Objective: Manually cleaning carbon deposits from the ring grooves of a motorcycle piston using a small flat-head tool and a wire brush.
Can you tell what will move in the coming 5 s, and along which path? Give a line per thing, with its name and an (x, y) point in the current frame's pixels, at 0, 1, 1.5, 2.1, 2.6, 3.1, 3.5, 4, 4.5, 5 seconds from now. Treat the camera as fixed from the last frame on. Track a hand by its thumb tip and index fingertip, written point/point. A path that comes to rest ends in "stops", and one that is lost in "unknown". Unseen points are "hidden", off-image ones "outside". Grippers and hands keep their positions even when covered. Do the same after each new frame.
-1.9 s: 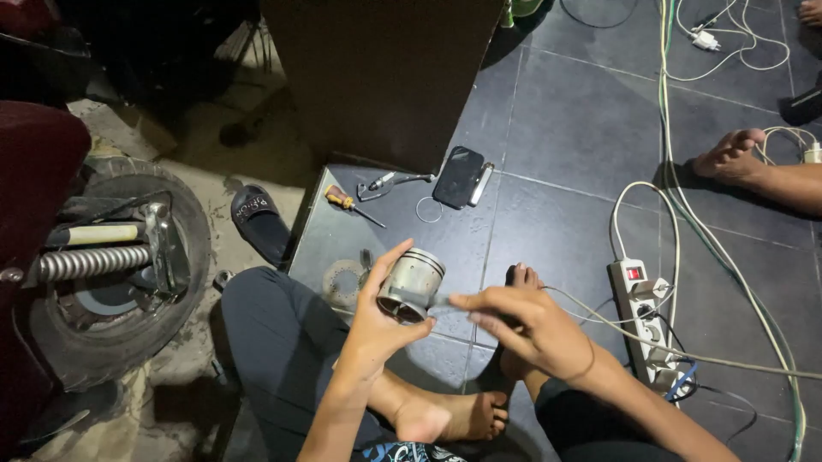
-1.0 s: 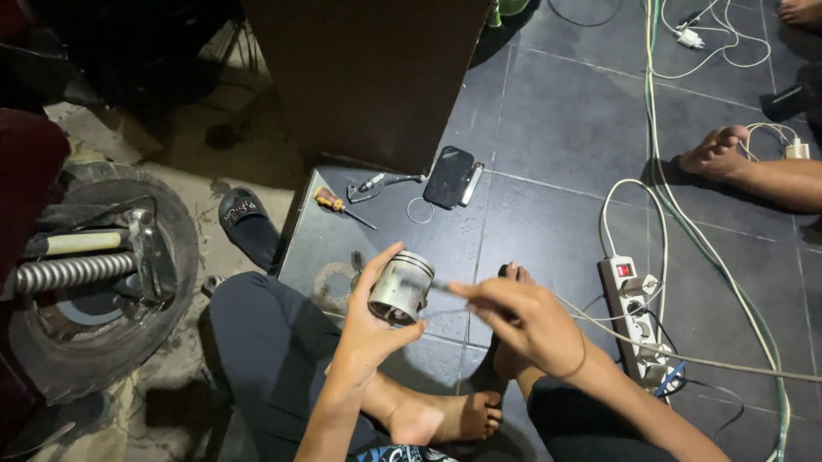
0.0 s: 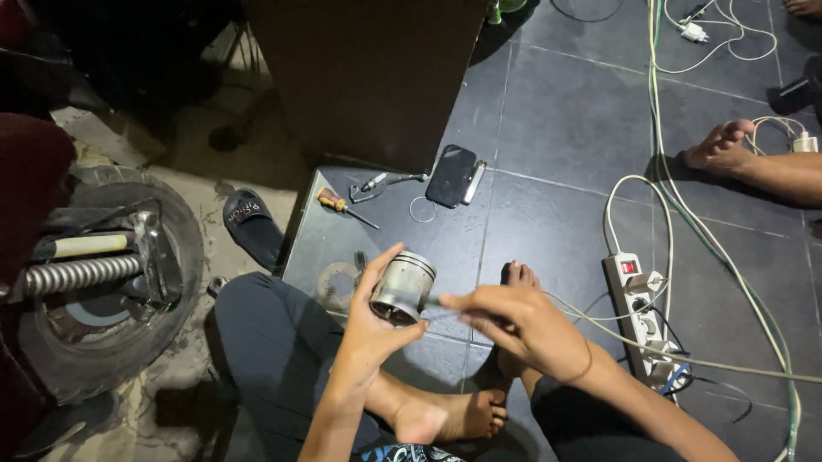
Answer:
small black-handled wire brush: (434, 300) (433, 306) (434, 307) (437, 288) (442, 289) (446, 284) (442, 299) (443, 297) (447, 301) (445, 306)
right hand: (468, 326)/(445, 302) (470, 320)/(456, 310) (471, 323)/(456, 314) (469, 306)/(458, 292) (472, 313)/(459, 297) (481, 309)/(464, 293) (473, 318)/(460, 307) (479, 318)/(462, 302) (485, 318)/(468, 310) (480, 327)/(465, 315)

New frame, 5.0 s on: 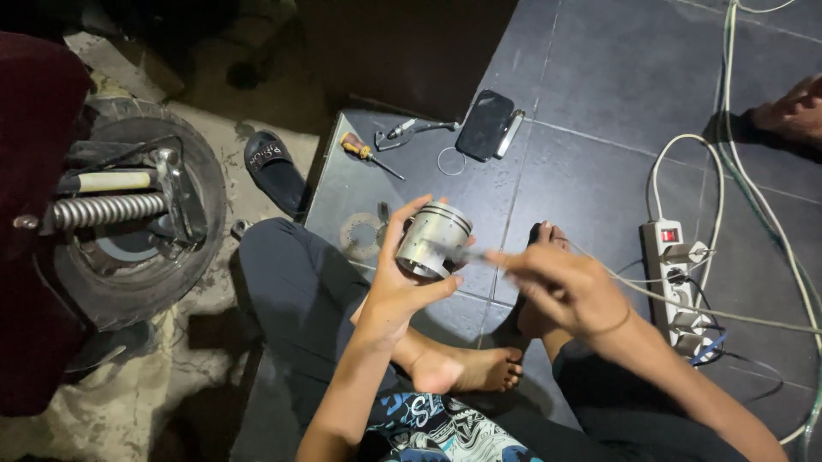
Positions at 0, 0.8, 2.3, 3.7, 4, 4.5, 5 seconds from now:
silver motorcycle piston: (434, 240) (432, 243) (435, 251) (437, 263) (441, 271) (439, 268) (448, 272)
small black-handled wire brush: (477, 257) (472, 261) (474, 259) (480, 292) (508, 268) (584, 251) (531, 238)
left hand: (462, 280)/(431, 202) (462, 285)/(428, 201) (469, 282)/(436, 207) (481, 284)/(419, 229) (488, 302)/(413, 252) (483, 290)/(408, 259) (490, 296)/(423, 259)
right hand: (513, 281)/(498, 268) (508, 284)/(488, 267) (509, 279)/(492, 265) (514, 300)/(493, 283) (540, 302)/(526, 271) (587, 279)/(604, 248) (552, 276)/(560, 246)

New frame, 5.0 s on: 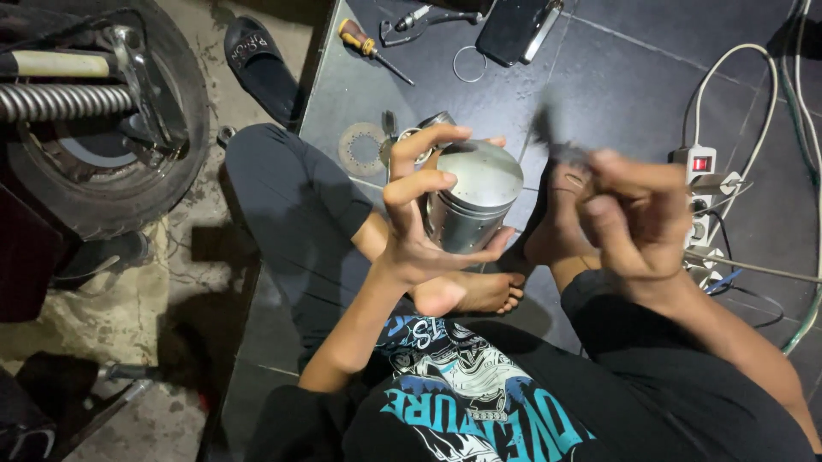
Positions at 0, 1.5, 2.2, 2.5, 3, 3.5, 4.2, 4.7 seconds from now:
silver motorcycle piston: (471, 195) (465, 175) (461, 171) (461, 172) (464, 173) (460, 174) (455, 165) (454, 165)
small black-handled wire brush: (573, 155) (513, 182) (498, 200) (508, 185) (497, 212) (500, 211) (516, 171) (515, 174)
left hand: (516, 224)/(445, 177) (502, 206)/(473, 121) (492, 216)/(469, 122) (493, 208)/(467, 120) (514, 236)/(467, 121) (499, 240)/(458, 122) (492, 228)/(448, 118) (491, 221)/(446, 120)
right hand: (589, 203)/(611, 166) (552, 229)/(526, 186) (541, 238)/(518, 204) (555, 231)/(524, 194) (543, 244)/(513, 212) (542, 246)/(514, 212) (558, 216)/(536, 175) (558, 218)/(534, 177)

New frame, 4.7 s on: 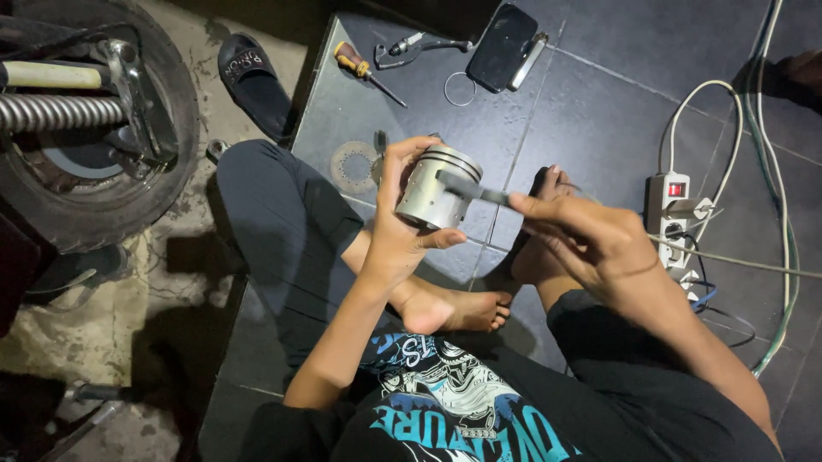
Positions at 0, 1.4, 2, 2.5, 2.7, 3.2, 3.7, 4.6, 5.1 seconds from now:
small black-handled wire brush: (497, 198) (491, 197) (470, 233) (485, 201) (496, 187) (492, 182) (488, 186) (473, 216) (471, 216)
left hand: (474, 243)/(432, 146) (470, 231)/(428, 147) (476, 231)/(430, 145) (474, 240)/(429, 144) (472, 234)/(430, 145) (465, 237)/(441, 143) (466, 229)/(438, 135) (456, 224)/(428, 132) (450, 223)/(431, 131)
right hand: (537, 241)/(514, 202) (535, 250)/(509, 202) (516, 249)/(489, 237) (531, 229)/(508, 209) (536, 218)/(515, 195) (530, 229)/(508, 183) (529, 232)/(505, 188) (514, 243)/(492, 227) (513, 243)/(492, 226)

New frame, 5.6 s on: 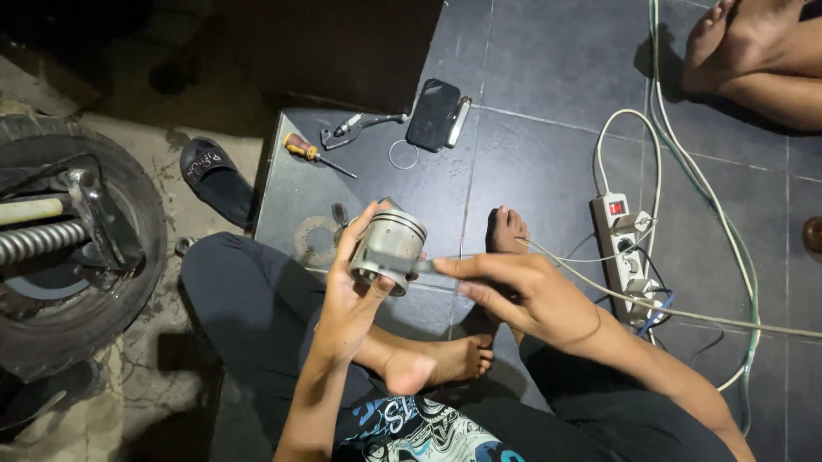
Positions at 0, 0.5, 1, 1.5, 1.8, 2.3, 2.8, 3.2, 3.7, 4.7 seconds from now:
small black-handled wire brush: (425, 267) (429, 265) (433, 256) (439, 233) (436, 244) (440, 257) (442, 249) (445, 236) (442, 247) (449, 245)
left hand: (384, 274)/(368, 202) (391, 277)/(373, 204) (398, 275)/(371, 204) (401, 274)/(373, 203) (402, 272)/(372, 202) (410, 272)/(377, 206) (412, 272)/(380, 208) (412, 273)/(380, 205) (413, 275)/(377, 207) (417, 280)/(379, 207)
right hand: (465, 287)/(442, 271) (470, 287)/(447, 270) (472, 282)/(454, 265) (476, 265)/(457, 241) (476, 272)/(459, 252) (480, 287)/(454, 257) (479, 281)/(458, 253) (479, 268)/(461, 238) (478, 277)/(456, 248) (484, 270)/(465, 245)

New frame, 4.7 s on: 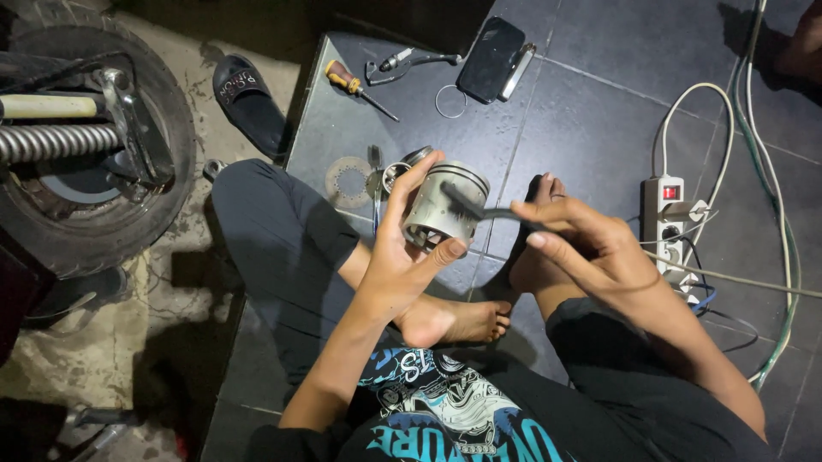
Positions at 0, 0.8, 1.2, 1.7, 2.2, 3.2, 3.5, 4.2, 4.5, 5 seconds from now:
silver motorcycle piston: (446, 207) (443, 205) (444, 203) (458, 183) (474, 126) (537, 232) (476, 226) (500, 214) (491, 212) (493, 209)
small black-handled wire brush: (502, 213) (503, 206) (499, 218) (541, 161) (716, 42) (687, 77) (580, 253) (562, 239) (538, 250) (557, 234)
left hand: (470, 247)/(436, 159) (465, 241)/(431, 157) (468, 241)/(430, 157) (479, 238)/(447, 130) (489, 123)/(473, 80) (580, 279)/(538, 159) (491, 267)/(490, 181) (516, 270)/(519, 161) (506, 264)/(506, 165) (496, 261)/(519, 164)
right hand: (537, 246)/(520, 215) (533, 245)/(520, 209) (534, 253)/(516, 218) (566, 207)/(561, 162) (666, 98)/(735, 21) (694, 140)/(675, 92) (590, 284)/(586, 254) (576, 273)/(580, 249) (550, 282)/(552, 258) (560, 255)/(563, 251)

